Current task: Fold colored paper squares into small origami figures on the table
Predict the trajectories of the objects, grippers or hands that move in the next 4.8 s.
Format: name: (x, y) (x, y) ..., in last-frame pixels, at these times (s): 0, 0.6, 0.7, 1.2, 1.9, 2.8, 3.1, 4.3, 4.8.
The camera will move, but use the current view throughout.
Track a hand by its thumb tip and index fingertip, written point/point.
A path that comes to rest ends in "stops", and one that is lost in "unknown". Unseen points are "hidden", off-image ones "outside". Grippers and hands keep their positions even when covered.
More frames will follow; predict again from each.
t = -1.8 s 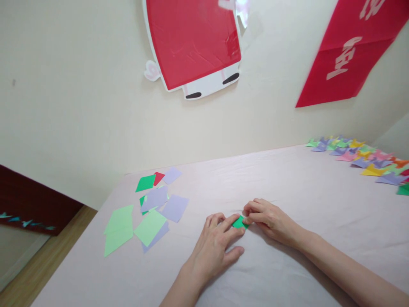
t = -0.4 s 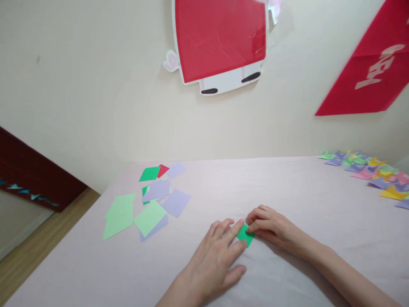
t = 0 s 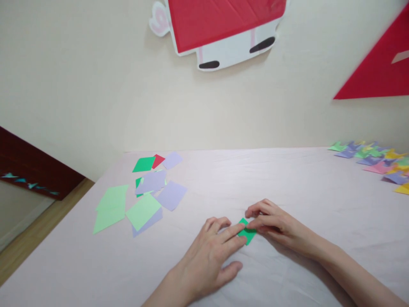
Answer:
left hand: (242, 267)/(251, 243) (239, 261)/(254, 244) (239, 261)/(253, 247) (241, 262)/(247, 254) (241, 256)/(249, 254) (241, 247)/(246, 240) (245, 245)/(246, 250) (239, 260)/(250, 245) (236, 262)/(249, 245)
right hand: (255, 228)/(245, 231) (256, 235)/(247, 231) (255, 235)/(247, 233) (254, 232)/(250, 235) (247, 226)/(250, 232) (251, 234)/(252, 241) (250, 238)/(251, 245) (248, 231)/(254, 239) (249, 232)/(253, 238)

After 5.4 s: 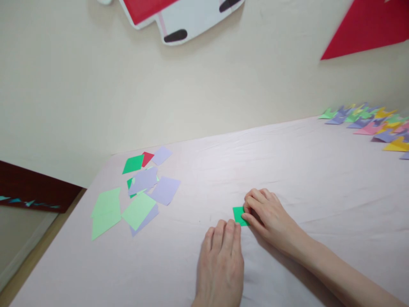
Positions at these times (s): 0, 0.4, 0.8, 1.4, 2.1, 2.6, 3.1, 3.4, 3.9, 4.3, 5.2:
left hand: (232, 244)/(239, 224) (235, 244)/(241, 225) (234, 241)/(242, 227) (250, 242)/(249, 217) (234, 232)/(239, 231) (231, 225)/(236, 231) (228, 220)/(232, 226) (227, 220)/(230, 224) (226, 220)/(230, 223) (229, 223)/(233, 219) (225, 227)/(233, 222)
right hand: (245, 211)/(247, 217) (245, 214)/(243, 212) (251, 215)/(242, 210) (261, 222)/(249, 215) (259, 233)/(243, 225) (246, 223)/(244, 229) (243, 220)/(247, 227) (243, 219)/(247, 226) (243, 219)/(246, 224) (245, 219)/(242, 221) (248, 221)/(240, 219)

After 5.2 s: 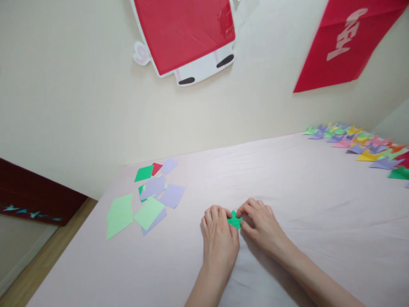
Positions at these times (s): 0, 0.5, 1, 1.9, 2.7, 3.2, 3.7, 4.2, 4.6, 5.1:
left hand: (225, 226)/(232, 221) (225, 225)/(230, 219) (227, 227)/(231, 220) (228, 235)/(239, 225) (226, 236)/(237, 229) (227, 236)/(238, 225) (229, 238)/(238, 224) (233, 236)/(238, 223) stops
right hand: (245, 220)/(238, 219) (246, 220)/(237, 219) (246, 219)/(240, 216) (244, 218)/(239, 224) (240, 212)/(241, 217) (240, 212)/(241, 216) (240, 212)/(240, 216) (242, 213)/(239, 213) (242, 216)/(238, 213) (242, 212)/(242, 216)

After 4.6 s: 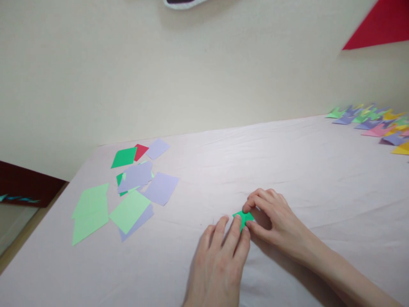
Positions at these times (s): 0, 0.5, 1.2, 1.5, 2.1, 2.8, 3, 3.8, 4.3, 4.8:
green folded origami paper: (243, 218) (243, 218) (243, 221) (242, 222) (242, 225) (234, 230) (235, 227) (230, 223) stops
left hand: (243, 249)/(247, 229) (240, 248)/(247, 229) (237, 248)/(246, 236) (234, 248)/(245, 232) (227, 255)/(241, 220) (234, 241)/(237, 236) (231, 234)/(235, 237) (222, 224)/(226, 227) (219, 224)/(224, 222) (220, 225)/(224, 220)
right hand: (252, 219)/(248, 216) (252, 214)/(252, 220) (255, 218)/(245, 216) (252, 219)/(245, 217) (254, 231)/(242, 226) (244, 228)/(234, 232) (243, 232)/(235, 231) (238, 219)/(239, 226) (241, 218)/(240, 224) (239, 220)/(237, 223)

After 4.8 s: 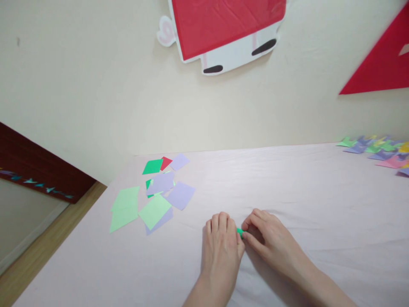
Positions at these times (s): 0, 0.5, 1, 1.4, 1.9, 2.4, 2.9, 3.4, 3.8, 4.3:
green folded origami paper: (240, 232) (241, 233) (239, 231) (240, 234) (238, 233) (237, 237) (236, 222) (240, 228) (243, 225) (249, 227)
left hand: (229, 234)/(233, 231) (228, 234)/(234, 231) (232, 234)/(236, 232) (229, 242)/(238, 234) (229, 234)/(235, 229) (222, 243)/(239, 231) (232, 223)/(237, 224) (238, 219)/(237, 225) (240, 227)/(242, 224) (234, 229)/(242, 230)
right hand: (247, 231)/(245, 234) (252, 233)/(243, 233) (247, 231)/(243, 233) (250, 231)/(243, 233) (253, 231)/(242, 231) (254, 240)/(241, 237) (243, 224)/(242, 230) (243, 225)/(245, 232) (247, 224)/(248, 230) (246, 229)/(245, 225)

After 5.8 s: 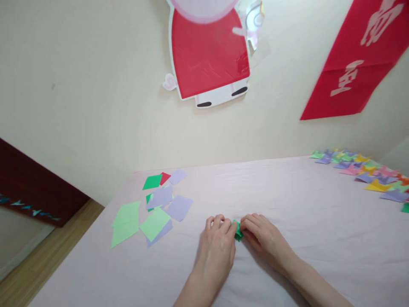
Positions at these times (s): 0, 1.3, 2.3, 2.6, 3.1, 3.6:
green folded origami paper: (238, 230) (241, 230) (238, 230) (238, 230) (239, 231) (239, 221)
left hand: (230, 238)/(240, 231) (237, 224)/(237, 226) (231, 217)/(236, 221) (231, 216)/(233, 222) (233, 217)/(234, 222) (234, 211)/(230, 204)
right hand: (244, 229)/(241, 235) (244, 222)/(241, 226) (240, 221)/(241, 224) (238, 219)/(241, 225) (238, 220)/(241, 225) (240, 212)/(243, 218)

